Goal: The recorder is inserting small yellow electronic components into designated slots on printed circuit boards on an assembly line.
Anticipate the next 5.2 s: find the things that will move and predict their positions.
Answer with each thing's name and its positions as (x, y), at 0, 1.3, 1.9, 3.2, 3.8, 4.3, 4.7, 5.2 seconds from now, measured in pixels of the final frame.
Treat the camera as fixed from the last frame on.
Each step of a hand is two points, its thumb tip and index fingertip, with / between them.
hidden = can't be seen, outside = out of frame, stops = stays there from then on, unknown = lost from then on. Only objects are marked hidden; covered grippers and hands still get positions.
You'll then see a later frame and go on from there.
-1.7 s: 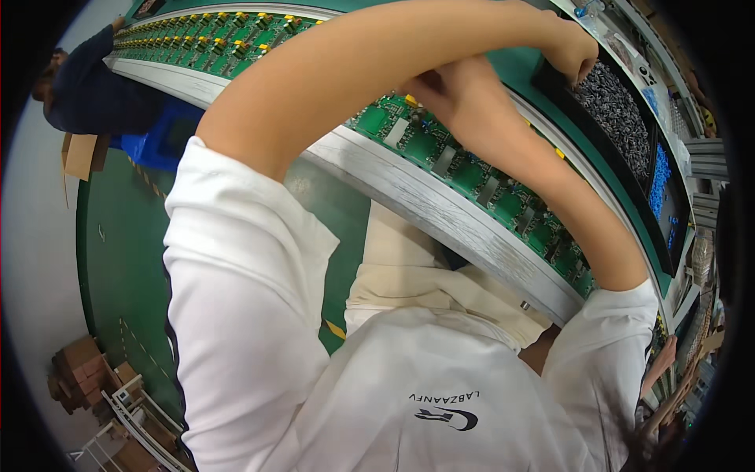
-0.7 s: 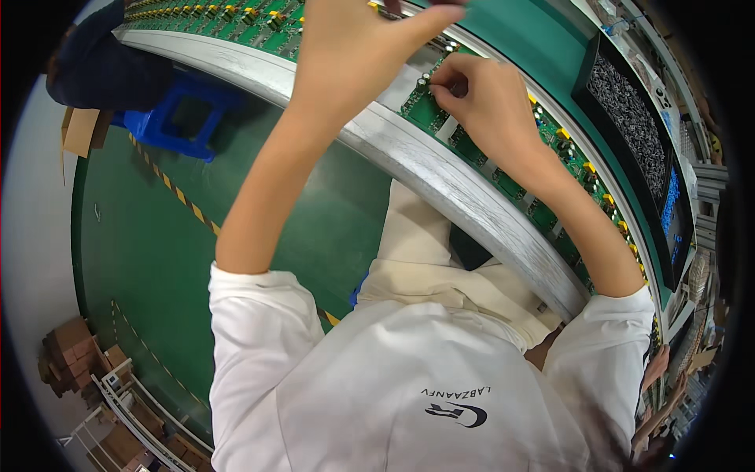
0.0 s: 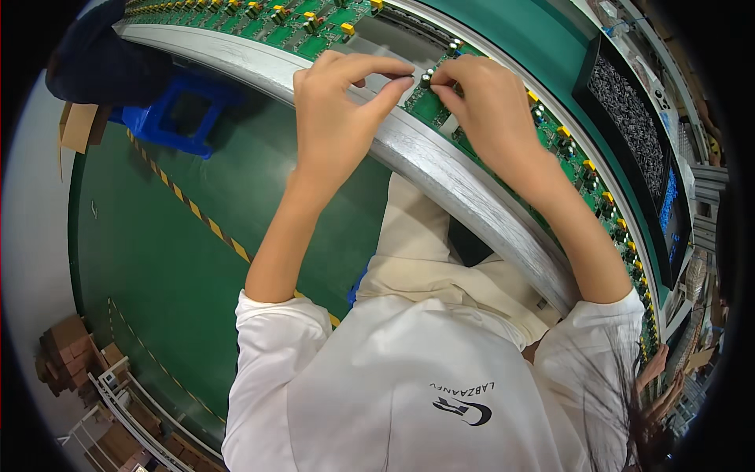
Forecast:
green circuit board panel: (474, 120) (474, 120) (501, 121) (338, 38) stops
small blue component: (432, 85) (476, 118) (476, 118) hidden hidden hidden hidden hidden
left hand: (401, 87)/(403, 71) (450, 100)/(453, 95) (416, 111)/(448, 87) (544, 103)/(561, 68) (618, 101)/(618, 95) (663, 86)/(659, 84) (638, 92)/(636, 86) (663, 71)/(662, 60)
right hand: (444, 89)/(442, 81) (603, 206)/(598, 196) (633, 216)/(632, 205) (667, 200)/(663, 195) (661, 194)/(659, 185) (613, 127)/(612, 114) (568, 90)/(572, 81) (481, 36)/(480, 22)

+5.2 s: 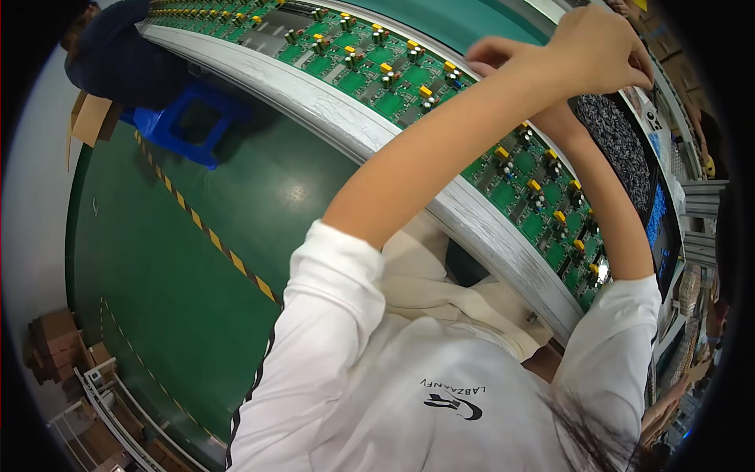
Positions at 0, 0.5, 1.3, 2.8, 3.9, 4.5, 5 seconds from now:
small blue component: hidden hidden hidden hidden (493, 102) (486, 101) (530, 129)
left hand: (640, 87)/(640, 76) (374, 151)/(372, 140) (378, 155)/(375, 144) (377, 95)/(379, 84) (452, 147)/(455, 140) (442, 143)/(444, 132) (472, 105)/(478, 101)
right hand: (474, 67)/(473, 54) (421, 57)/(424, 51) (417, 56)/(421, 51) (421, 67)/(426, 64) (498, 107)/(504, 102) (493, 106)/(500, 104) (515, 103)/(515, 93)

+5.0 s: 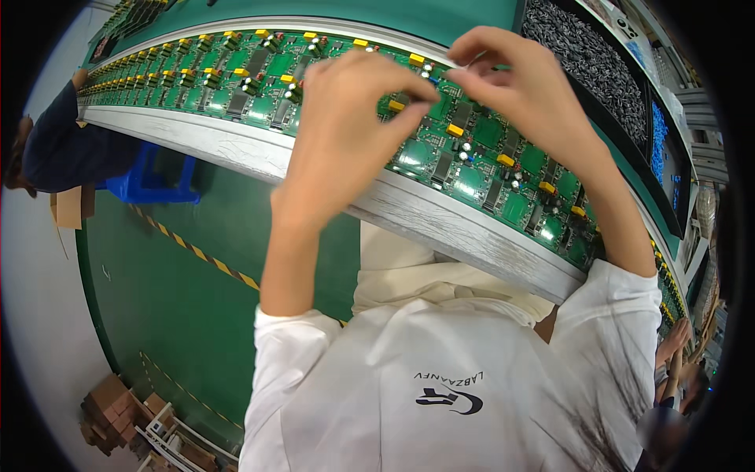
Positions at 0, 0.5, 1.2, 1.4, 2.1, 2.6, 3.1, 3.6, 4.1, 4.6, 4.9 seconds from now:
left hand: (411, 99)/(418, 92) (455, 82)/(460, 82) (479, 56)/(480, 47) (541, 35)/(544, 26) (574, 37)/(571, 30) (579, 21)/(569, 16) (502, 8)/(493, 20) (382, 126)/(380, 116) (419, 140)/(422, 127) (441, 141)/(444, 133) (436, 147)/(444, 137)
right hand: (465, 77)/(463, 64) (679, 172)/(679, 167) (680, 153)/(679, 149) (653, 130)/(647, 119) (433, 127)/(429, 118) (429, 126)/(427, 116) (427, 127)/(430, 119) (426, 131)/(430, 124) (523, 97)/(520, 86) (690, 180)/(694, 177) (666, 161)/(665, 160)

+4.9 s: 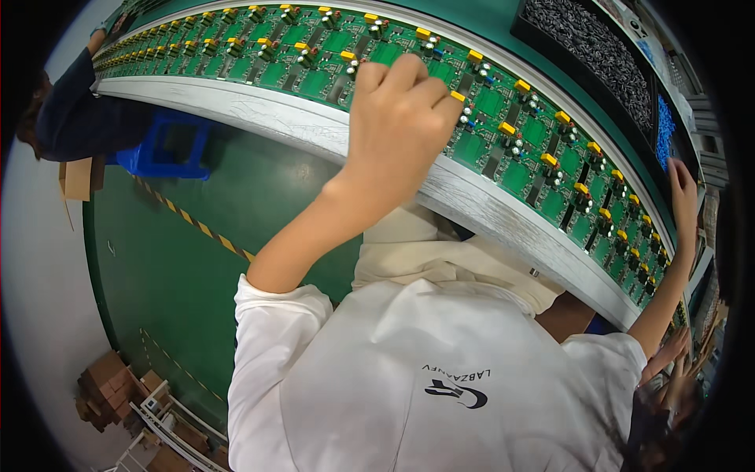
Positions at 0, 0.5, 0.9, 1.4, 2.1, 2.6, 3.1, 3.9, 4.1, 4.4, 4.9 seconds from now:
left hand: (440, 115)/(448, 105) (486, 38)/(491, 31) (548, 21)/(550, 17) outside outside (354, 11)/(365, 10) (345, 20)/(350, 9) (351, 22)/(358, 12) (351, 20)/(353, 8) (347, 22)/(350, 10) (365, 27)/(371, 15)
right hand: (674, 163)/(673, 162) (685, 154)/(685, 147) (505, 74)/(495, 58) (398, 13)/outside (396, 22)/(405, 20) (397, 29)/(404, 22) (394, 25)/(399, 19) (400, 25)/(407, 18) (398, 27)/(405, 20) (403, 27)/(413, 25) (405, 27)/(417, 23)

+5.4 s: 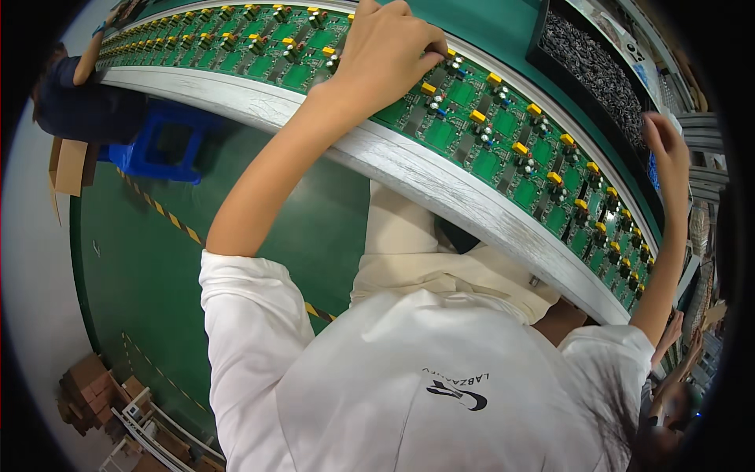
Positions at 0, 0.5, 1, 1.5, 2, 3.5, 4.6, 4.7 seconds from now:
small blue component: hidden hidden hidden hidden (533, 102) hidden (397, 80) (397, 79)
left hand: (442, 60)/(441, 54) (431, 59)/(433, 56) (534, 30)/(537, 20) (566, 53)/(564, 43) (585, 53)/(586, 51) outside (344, 82)/(350, 77) (350, 88)/(354, 83)
right hand: (647, 124)/(643, 118) (654, 166)/(653, 168) (664, 164)/(663, 161) (596, 132)/(591, 139) (531, 105)/(531, 115) (415, 19)/(410, 2) (405, 80)/(410, 72) (402, 80)/(414, 72)

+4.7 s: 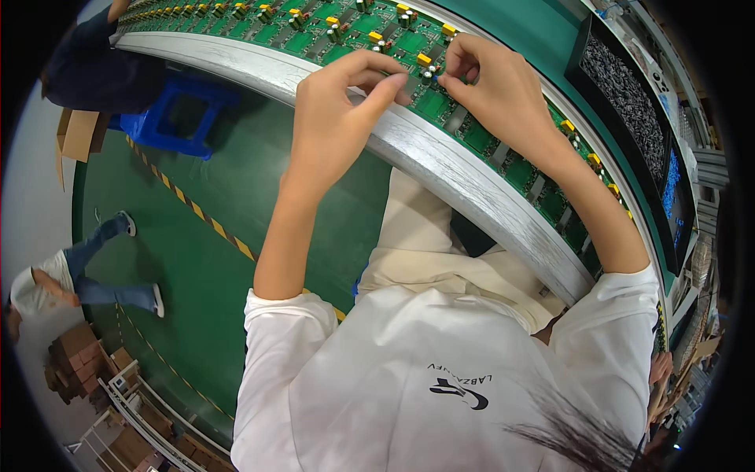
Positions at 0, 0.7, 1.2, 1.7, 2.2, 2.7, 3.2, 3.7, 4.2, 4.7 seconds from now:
green circuit board panel: hidden hidden hidden (503, 128) (503, 128) (503, 128) (503, 128) (503, 128) (527, 133) (525, 122)
left hand: (395, 79)/(398, 75) (401, 92)/(403, 85) (404, 90)/(407, 82) (451, 99)/(456, 90) (450, 103)/(453, 94) (451, 100)/(458, 91) (457, 100)/(459, 92) (455, 105)/(463, 97) (438, 131)/(448, 101) (452, 130)/(455, 104)
right hand: (445, 78)/(458, 73) (448, 84)/(453, 81) (453, 82)/(461, 74) (679, 193)/(682, 195) (669, 190)/(668, 192) (672, 191)/(669, 190) unknown

